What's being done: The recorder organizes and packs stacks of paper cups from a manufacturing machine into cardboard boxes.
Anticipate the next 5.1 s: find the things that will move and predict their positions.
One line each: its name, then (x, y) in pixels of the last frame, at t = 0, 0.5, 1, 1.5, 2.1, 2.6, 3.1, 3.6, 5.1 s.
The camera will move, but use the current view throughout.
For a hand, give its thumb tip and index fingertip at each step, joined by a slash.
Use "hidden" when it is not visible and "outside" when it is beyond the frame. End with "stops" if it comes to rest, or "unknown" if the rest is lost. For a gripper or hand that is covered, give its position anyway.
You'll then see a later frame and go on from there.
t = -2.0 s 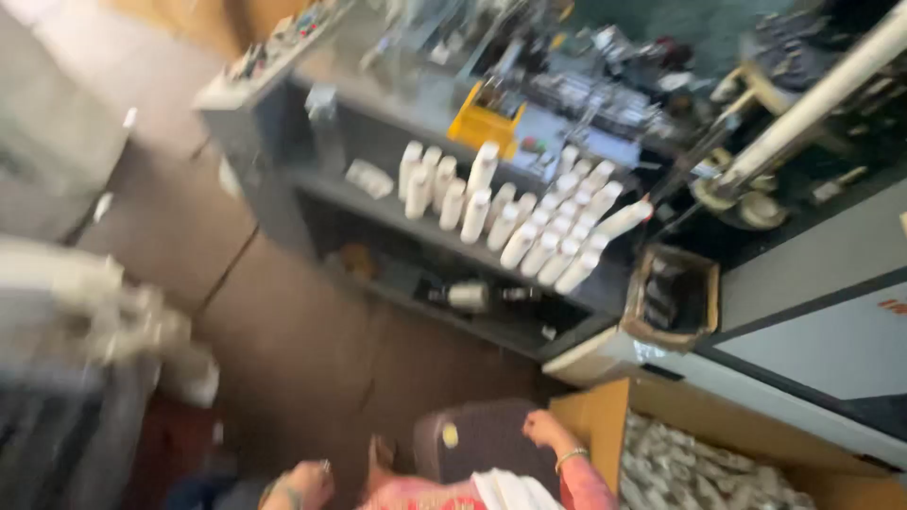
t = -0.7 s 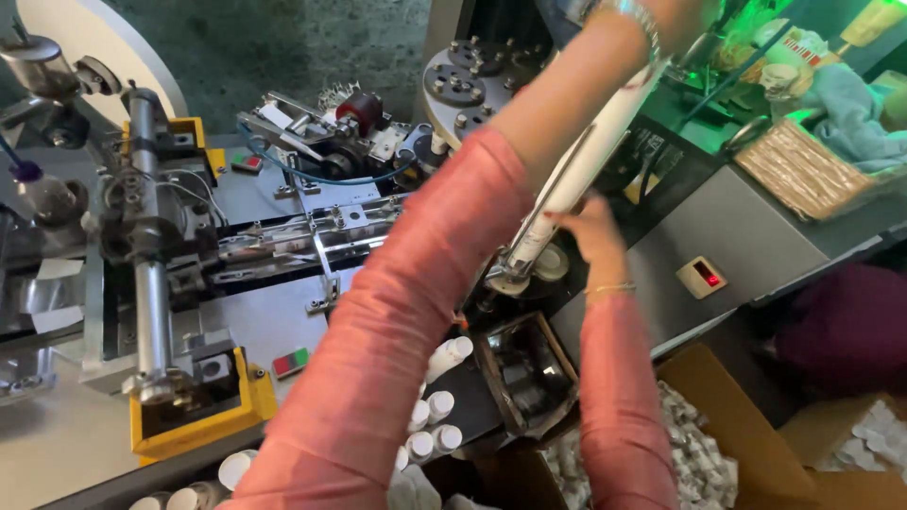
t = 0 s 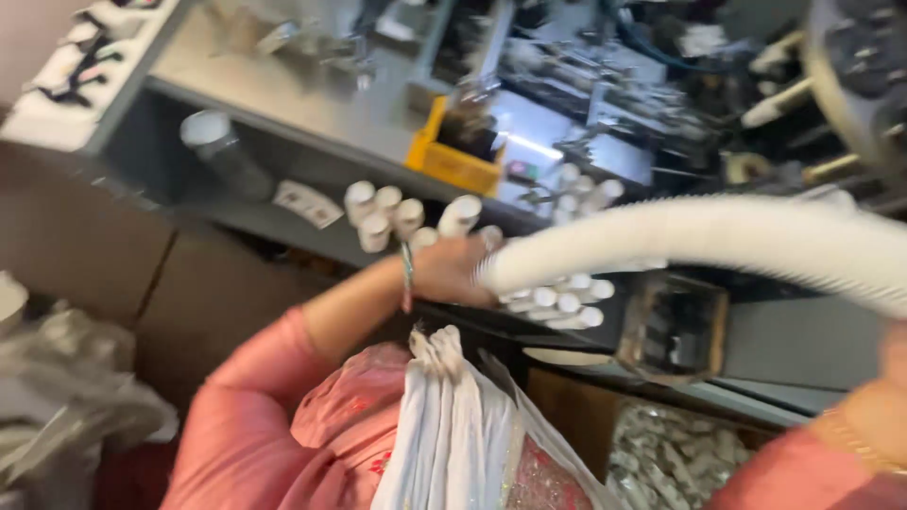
long stack of white paper cups: (694, 227) (432, 277) (422, 234) (334, 251) (341, 254) (295, 224) hidden hidden hidden
left hand: (493, 306)/(498, 262) (394, 290)/(396, 266) (372, 272)/(373, 275) (338, 283)/(340, 237) (342, 265)/(340, 252) (334, 315)/(329, 312) outside outside (735, 368)/(715, 356)
right hand: (858, 365)/(840, 303) (393, 284)/(402, 247) (367, 235)/(380, 205) (330, 281)/(335, 256) (369, 328)/(376, 316) outside outside outside (771, 375)/(763, 368)

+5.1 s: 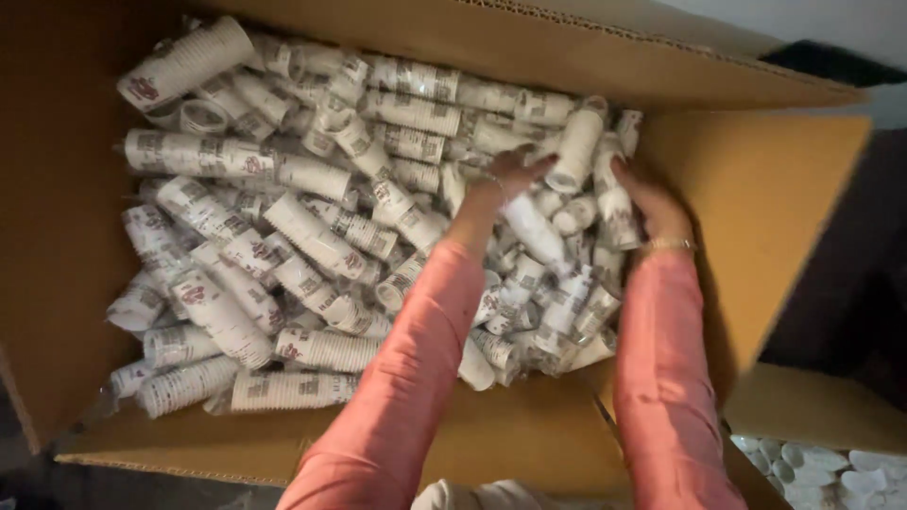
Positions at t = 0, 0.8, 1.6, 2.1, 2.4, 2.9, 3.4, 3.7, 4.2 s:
wrapped sleeve of paper cups: (577, 146) (525, 115) (499, 71) (499, 71) (499, 71) (499, 71) (499, 71) (499, 71) hidden
wrapped sleeve of paper cups: hidden hidden hidden (503, 116) (452, 113) (438, 105) stops
wrapped sleeve of paper cups: hidden hidden (490, 126) (490, 126) (490, 126) (473, 115) (535, 141) (536, 131) (562, 91)
wrapped sleeve of paper cups: hidden hidden hidden hidden hidden (387, 133) (409, 120) stops
left hand: (544, 157)/(523, 146) (299, 165)/(270, 162) (431, 237)/(448, 205) (416, 247)/(443, 224) (373, 214)/(397, 193) (400, 169)/(388, 164) (450, 207)/(432, 175) (463, 202)/(473, 162) (510, 103)/(529, 83)
right hand: (612, 163)/(610, 164) (487, 152)/(485, 133) (485, 75)/(485, 80) (499, 105)/(503, 102) (465, 102)/(459, 100) (495, 134)/(506, 125) (565, 169)/(573, 157) (550, 174)/(562, 159) (569, 123)/(569, 114)

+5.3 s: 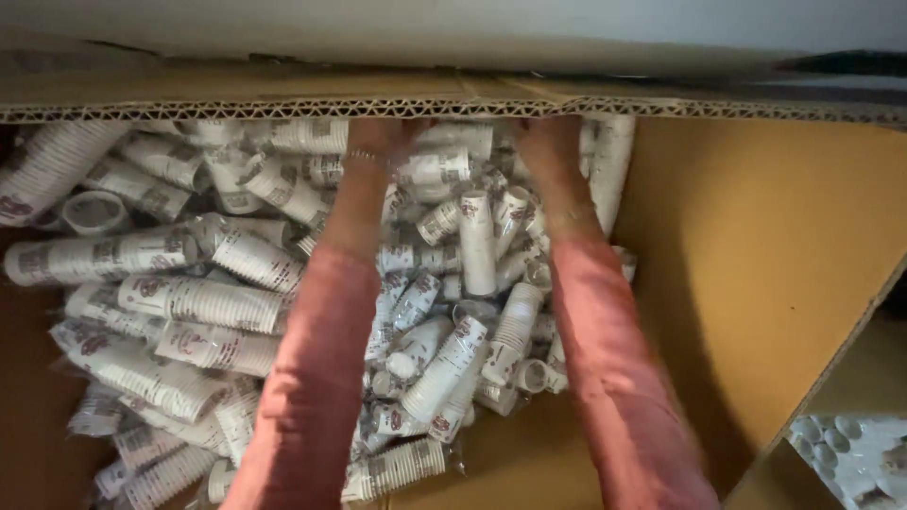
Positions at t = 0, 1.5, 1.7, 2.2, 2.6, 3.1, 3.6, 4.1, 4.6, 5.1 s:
wrapped sleeve of paper cups: hidden (594, 194) (566, 180) (521, 185) (516, 186) (565, 203) stops
wrapped sleeve of paper cups: hidden (471, 296) (471, 296) (471, 296) (471, 296) (481, 301) (471, 265) (456, 230) (458, 209) (510, 204)
left hand: (430, 119)/(410, 112) (549, 166)/(565, 144) (514, 161)/(526, 141) (454, 179)/(432, 180) (455, 197)/(430, 191) (470, 279)/(463, 238) (474, 214)/(463, 205) (464, 200)/(467, 197) (457, 196)/(449, 197) (485, 188)/(477, 189)
right hand: (513, 109)/(525, 91) (601, 210)/(602, 164) (579, 189)/(574, 150) (533, 180)/(514, 149) (521, 192)/(518, 154) (513, 275)/(510, 243) (518, 286)/(530, 247) (516, 245)/(510, 210) (508, 228)/(500, 197) (570, 176)/(571, 171)

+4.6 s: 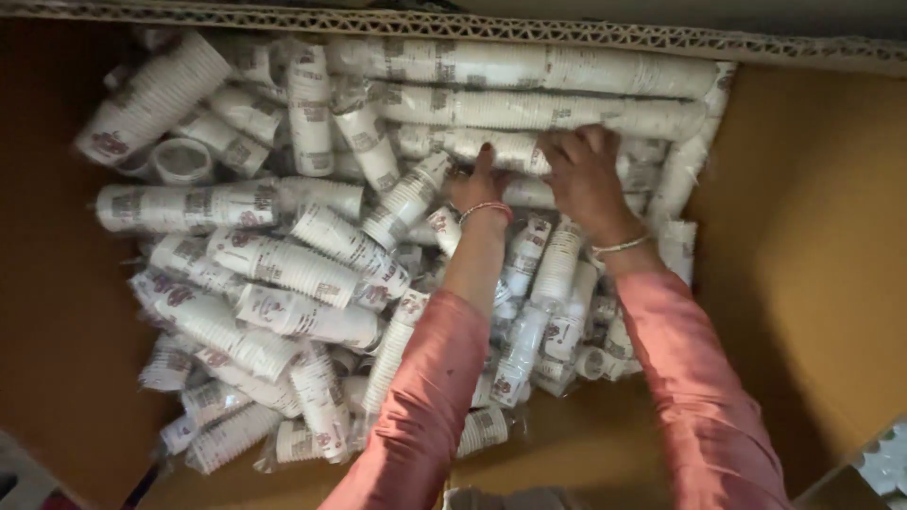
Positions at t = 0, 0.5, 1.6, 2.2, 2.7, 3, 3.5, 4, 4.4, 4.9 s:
wrapped sleeve of paper cups: (496, 149) (570, 154) (584, 142) (495, 138) stops
wrapped sleeve of paper cups: hidden (670, 155) (657, 177) (656, 163) (604, 138) stops
wrapped sleeve of wide paper cups: hidden hidden hidden hidden hidden (347, 158) (209, 33) stops
wrapped sleeve of paper cups: hidden hidden hidden hidden (531, 277) (488, 251) (452, 222) (445, 173) stops
wrapped sleeve of paper cups: hidden hidden hidden hidden (658, 294) (658, 294) (658, 294) (593, 236) (548, 188) (524, 168)
wrapped sleeve of paper cups: hidden hidden hidden hidden hidden hidden hidden hidden (492, 268) (445, 224)
left hand: (489, 150)/(480, 151) (520, 140)/(512, 142) (525, 139)/(530, 128) (511, 181)/(514, 172) (445, 214)/(436, 208) (447, 221)/(452, 214) (455, 234)/(451, 229) (488, 266)/(471, 227) (492, 293)/(481, 241) (450, 241)/(436, 193)
right hand: (545, 181)/(538, 145) (617, 125)/(618, 119) (630, 209)/(651, 183) (596, 176)/(593, 161) (531, 249)/(534, 214) (513, 217)/(503, 198) (469, 194)/(467, 178) (586, 236)/(615, 221) (557, 174)/(583, 177) (589, 238)/(593, 222)

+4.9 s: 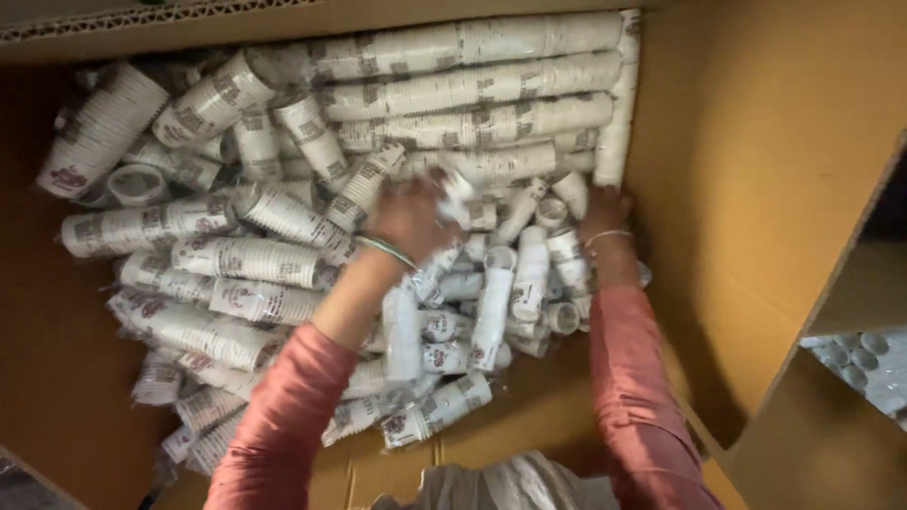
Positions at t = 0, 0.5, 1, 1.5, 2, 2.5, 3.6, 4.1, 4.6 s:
wrapped sleeve of paper cups: (578, 198) (591, 141) (569, 128) (602, 135) stops
wrapped sleeve of paper cups: (446, 195) (398, 41) stops
wrapped sleeve of paper cups: hidden hidden hidden hidden hidden hidden (596, 207) (649, 181) (614, 167)
left hand: (455, 223)/(436, 178) (482, 202)/(473, 194) (461, 216)/(464, 204) (446, 258)/(466, 238) (472, 253)/(501, 234) (483, 227)/(484, 214) (521, 250)/(493, 232) (497, 260)/(495, 226) (499, 262)/(508, 223)
right hand: (590, 205)/(592, 189) (580, 134)/(580, 133) (549, 128)/(537, 148) (483, 206)/(474, 179) (458, 175)/(457, 164) (529, 219)/(522, 207) (537, 235)/(548, 212) (614, 175)/(610, 176) (619, 156)/(609, 160)

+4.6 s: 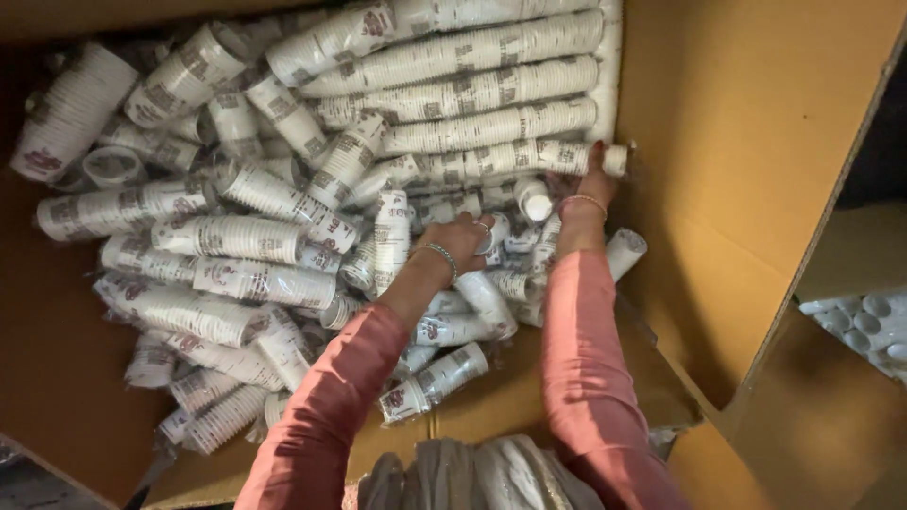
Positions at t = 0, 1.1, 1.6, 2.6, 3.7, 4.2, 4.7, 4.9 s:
wrapped sleeve of paper cups: (581, 157) (528, 188) stops
left hand: (480, 264)/(486, 224) (469, 211)/(467, 203) (456, 267)/(441, 250) (458, 242)/(456, 232) (450, 227)/(462, 196) (441, 229)/(450, 193) (456, 220)/(467, 197) (457, 221)/(465, 201)
right hand: (598, 142)/(590, 147) (509, 218)/(537, 180) (469, 217)/(459, 204) (486, 192)/(489, 190) (501, 212)/(497, 201) (542, 220)/(560, 208) (531, 222)/(559, 208) (545, 230)/(555, 202)

